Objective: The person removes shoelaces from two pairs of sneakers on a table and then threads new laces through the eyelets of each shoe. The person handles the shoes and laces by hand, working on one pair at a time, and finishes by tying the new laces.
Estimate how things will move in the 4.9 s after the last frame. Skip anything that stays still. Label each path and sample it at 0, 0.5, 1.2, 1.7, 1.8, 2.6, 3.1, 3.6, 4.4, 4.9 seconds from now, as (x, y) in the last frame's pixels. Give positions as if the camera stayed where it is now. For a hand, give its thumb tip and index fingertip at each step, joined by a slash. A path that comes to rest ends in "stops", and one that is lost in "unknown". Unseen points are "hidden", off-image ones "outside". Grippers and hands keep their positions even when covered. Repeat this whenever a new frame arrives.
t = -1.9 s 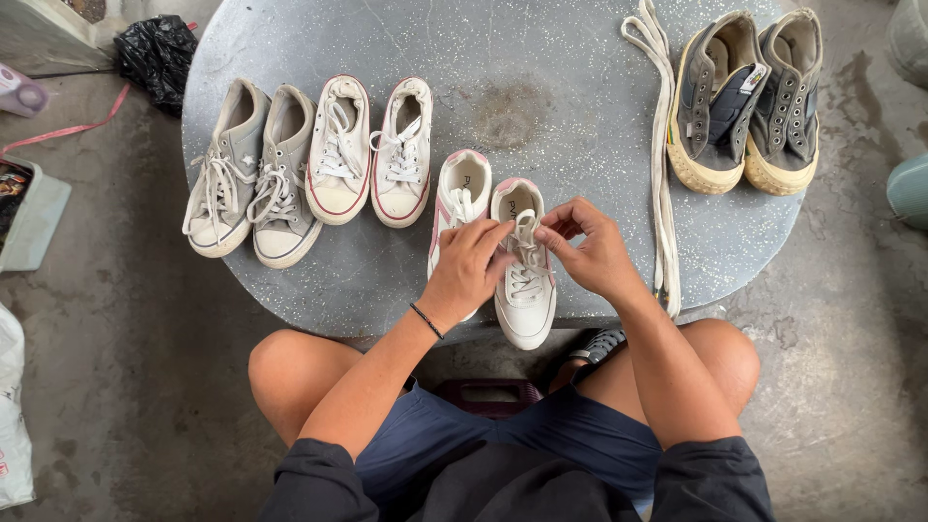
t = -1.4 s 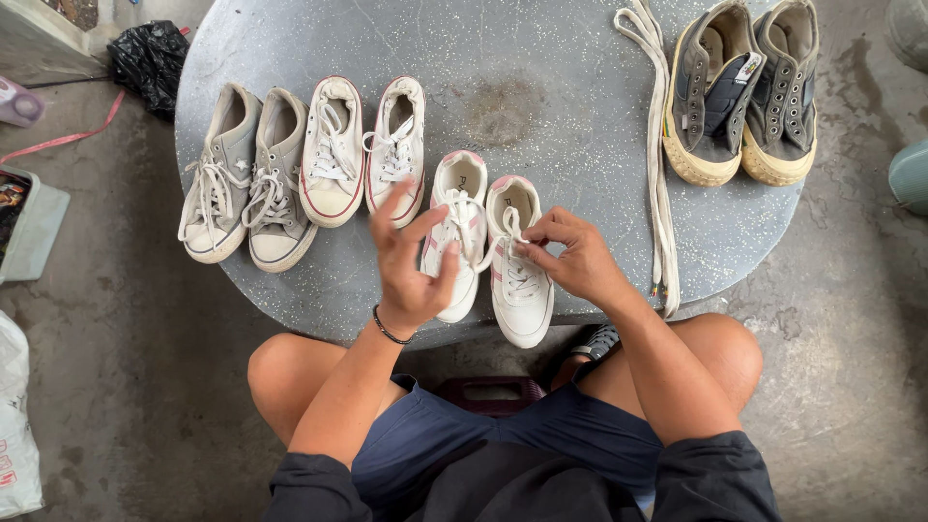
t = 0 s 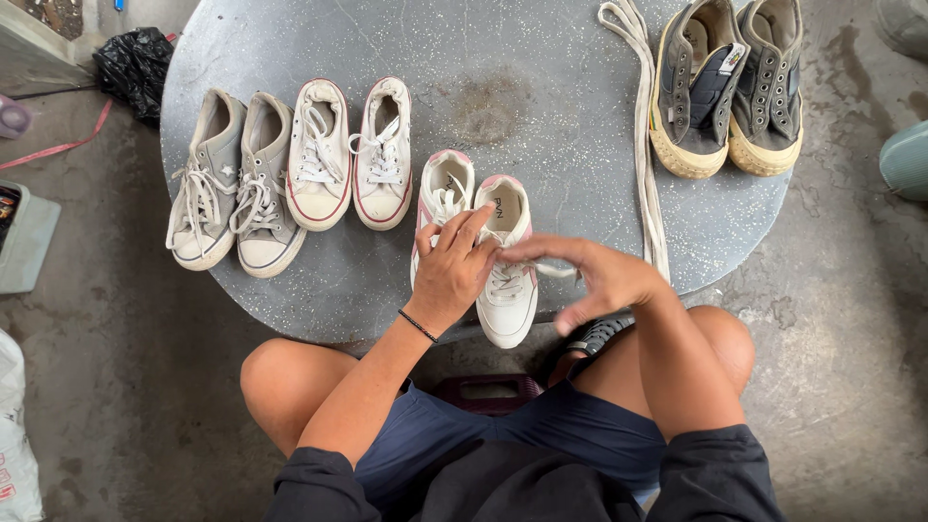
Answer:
white sneaker with pink stripes: (505, 262) (505, 265) (501, 263) (502, 263) (499, 266) (495, 272) (497, 272) (506, 275) (508, 285) (501, 284)
left hand: (497, 254)/(492, 246) (496, 252)/(491, 246) (498, 256)/(499, 245) (488, 275)/(487, 263) (482, 276)/(478, 265) (356, 238)/(334, 230) (491, 267)/(505, 241) (480, 266)/(475, 262) (510, 277)/(506, 273) (512, 270)/(501, 270)
right hand: (551, 333)/(508, 258) (515, 256)/(510, 243) (514, 257)/(511, 245) (517, 259)/(517, 251) (521, 261)/(523, 252) (652, 230)/(609, 258) (525, 260)/(516, 235) (528, 233)/(533, 243) (532, 267)/(520, 257) (525, 269)/(517, 257)

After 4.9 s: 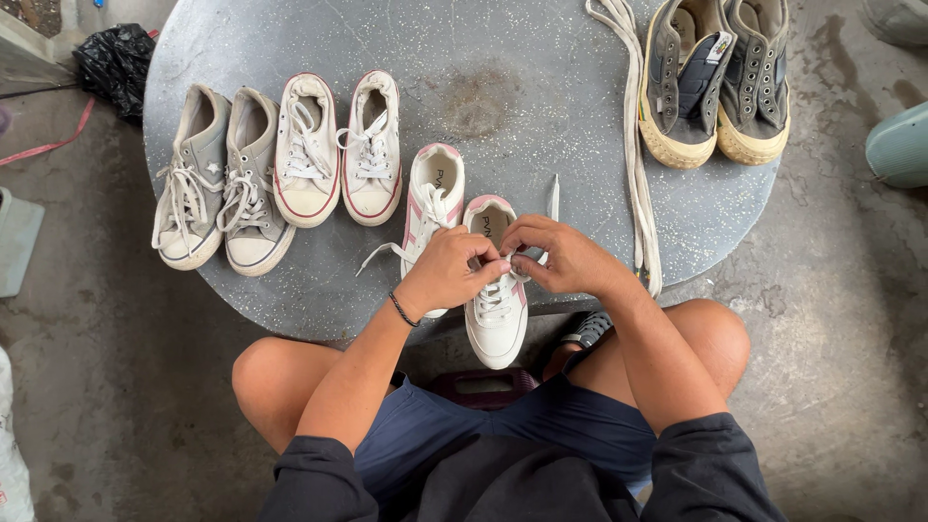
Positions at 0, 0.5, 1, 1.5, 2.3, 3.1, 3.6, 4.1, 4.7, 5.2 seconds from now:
white sneaker with pink stripes: (493, 283) (495, 268) (489, 267) (487, 282) (489, 268) (495, 241) (492, 245) (491, 238) (490, 253) (490, 254)
white flat shoelace: (500, 276) (501, 263) (494, 259) (490, 267) (493, 259) (488, 226) (489, 230) (481, 224) (486, 246) (481, 242)
left hand: (503, 268)/(493, 268) (504, 255)/(492, 255) (497, 245)/(487, 249) (505, 253)/(490, 252) (496, 253)/(492, 242) (484, 237)/(470, 209) (469, 212)/(467, 208) (395, 219)/(384, 208) (486, 241)/(486, 224) (436, 214)/(434, 210)
right hand: (517, 267)/(508, 255) (520, 251)/(513, 243) (512, 253)/(510, 240) (506, 261)/(505, 249) (510, 248)/(511, 237) (504, 210)/(499, 200) (510, 216)/(504, 208) (508, 216)/(502, 209) (505, 232)/(499, 225) (510, 231)/(503, 224)

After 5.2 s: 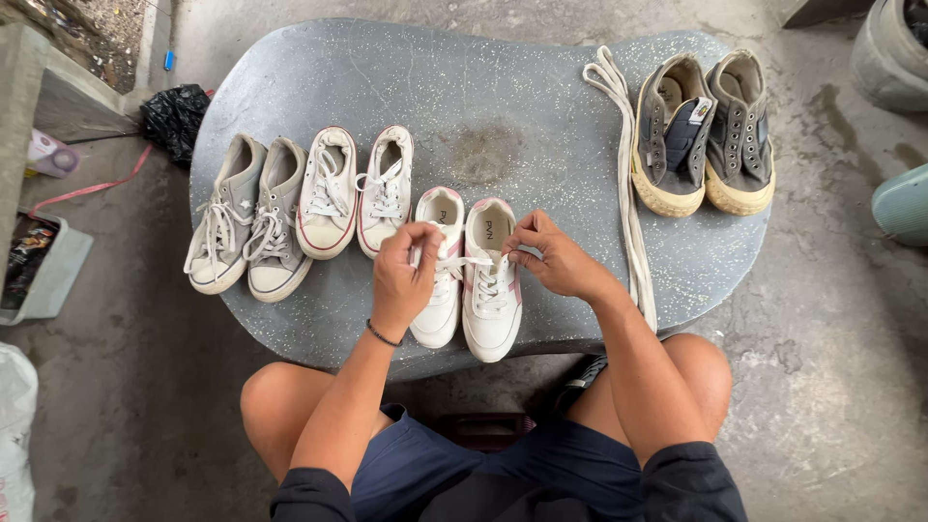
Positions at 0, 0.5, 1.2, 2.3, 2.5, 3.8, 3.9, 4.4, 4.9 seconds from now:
white flat shoelace: (483, 268) (492, 276) (493, 280) (492, 281) (492, 278) (493, 283) (492, 281) (494, 279) (504, 278)
left hand: (443, 241)/(441, 237) (491, 302)/(492, 258) (493, 289)/(476, 268) (493, 291)/(480, 262) (494, 291)/(478, 266) (495, 291)/(481, 264) (495, 291)/(480, 266) (495, 294)/(481, 266) (481, 289)/(479, 265)
right hand: (510, 261)/(503, 254) (492, 284)/(490, 249) (496, 277)/(498, 268) (493, 273)/(487, 255) (500, 254)/(496, 245) (496, 279)/(493, 268) (503, 256)/(505, 254) (501, 278)/(488, 260) (522, 249)/(515, 235)

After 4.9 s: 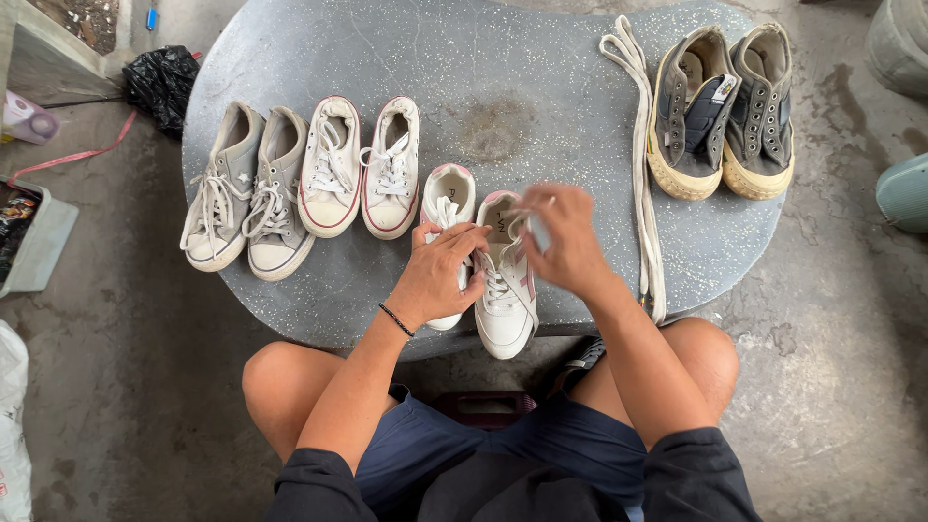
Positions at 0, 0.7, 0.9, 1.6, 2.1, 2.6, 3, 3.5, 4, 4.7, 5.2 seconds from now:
white flat shoelace: (508, 265) (508, 265) (508, 266) (504, 274) (490, 274) (500, 263) (502, 266) (508, 278) (506, 274) (503, 281) (495, 284)
left hand: (483, 276)/(481, 251) (493, 280)/(483, 271) (502, 280)/(491, 271) (498, 287)/(488, 276) (381, 245)/(324, 211) (515, 285)/(506, 275) (512, 291)/(500, 291) (525, 316)/(508, 314) (523, 304)/(516, 300) (516, 318)/(491, 320) (448, 290)/(434, 289)
right hand: (527, 234)/(520, 220) (529, 272)/(527, 262) (529, 276)/(526, 263) (521, 277)/(518, 265) (518, 272)/(511, 259) (517, 264)/(518, 255) (521, 264)/(525, 257) (519, 267)/(528, 259) (521, 264)/(530, 256) (517, 260)/(531, 253) (526, 258)/(534, 251)

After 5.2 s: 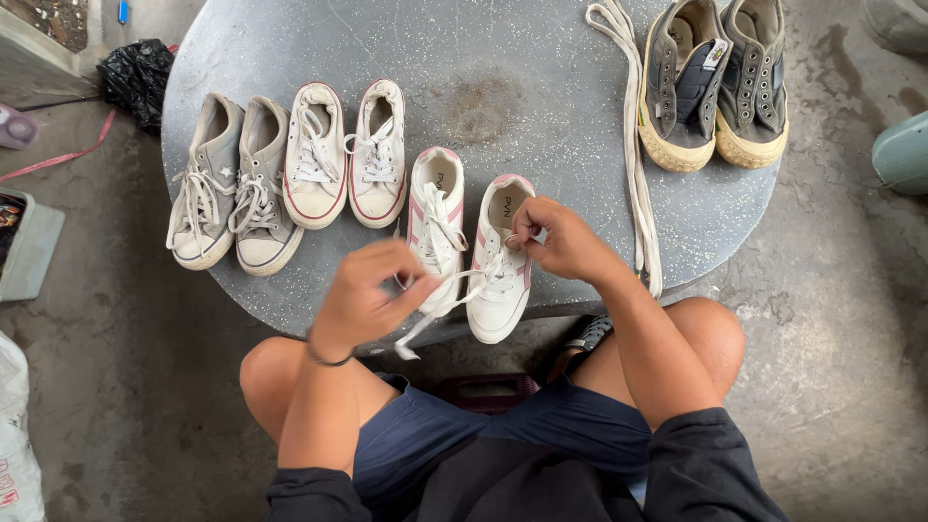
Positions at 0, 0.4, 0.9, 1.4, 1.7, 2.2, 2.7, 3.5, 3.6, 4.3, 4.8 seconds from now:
white flat shoelace: (484, 274) (492, 269) (485, 273) (483, 274) (482, 275) (484, 276) (493, 278) (495, 283) (497, 283) (512, 275) (526, 262)
left hand: (437, 283)/(422, 283) (474, 261)/(497, 236) (477, 268)/(477, 249) (477, 274)/(484, 248) (477, 272)/(486, 247) (479, 269)/(487, 248) (477, 271)/(488, 246) (481, 268)/(490, 245) (485, 267)/(490, 245) (484, 270)/(486, 249) (489, 275)/(487, 261)
right hand: (517, 244)/(525, 238) (508, 253)/(520, 247) (504, 269)/(508, 263) (506, 294)/(504, 281) (498, 304)/(502, 290) (500, 316)/(501, 306) (513, 319)/(505, 307) (549, 338)/(525, 326) (552, 334)/(536, 337) (586, 291)/(576, 311) (595, 215)/(599, 202)

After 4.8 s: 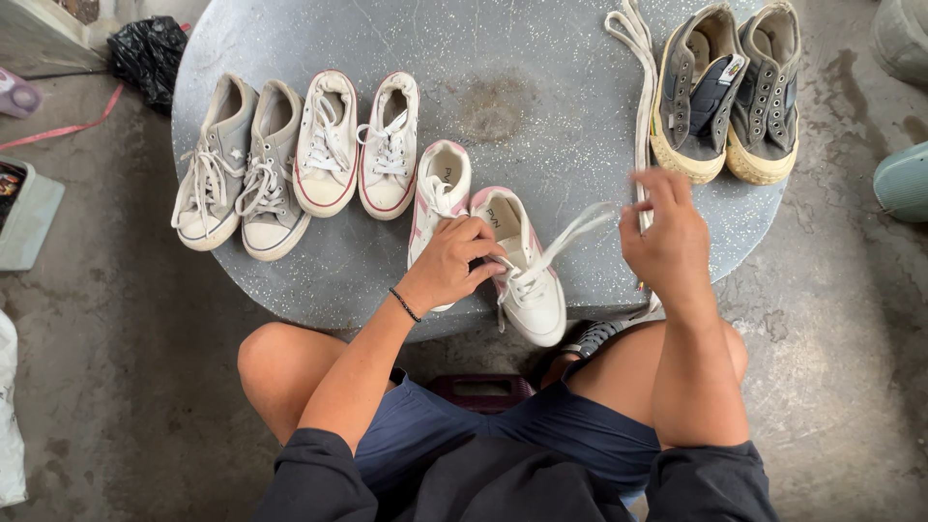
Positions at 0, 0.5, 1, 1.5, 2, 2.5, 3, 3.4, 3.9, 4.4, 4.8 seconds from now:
white flat shoelace: (541, 262) (521, 277) (539, 267) (514, 281) (516, 277) (511, 283) (506, 282) (502, 280) (506, 280) (508, 282) (514, 280)
left hand: (501, 274)/(500, 260) (500, 266)/(501, 248) (505, 270)/(497, 248) (501, 265)/(496, 247) (516, 274)/(494, 246) (506, 272)/(506, 263) (513, 261)/(507, 257) (509, 250)/(504, 251) stops
right hand: (613, 219)/(618, 206) (533, 307)/(537, 298) (550, 272)/(557, 251) (548, 299)/(540, 292) (532, 271)/(534, 254) (530, 277)/(531, 267) (527, 282)/(528, 268) (522, 289)/(519, 276) (530, 287)/(541, 274) (523, 272)/(541, 270) (537, 269)/(542, 256)

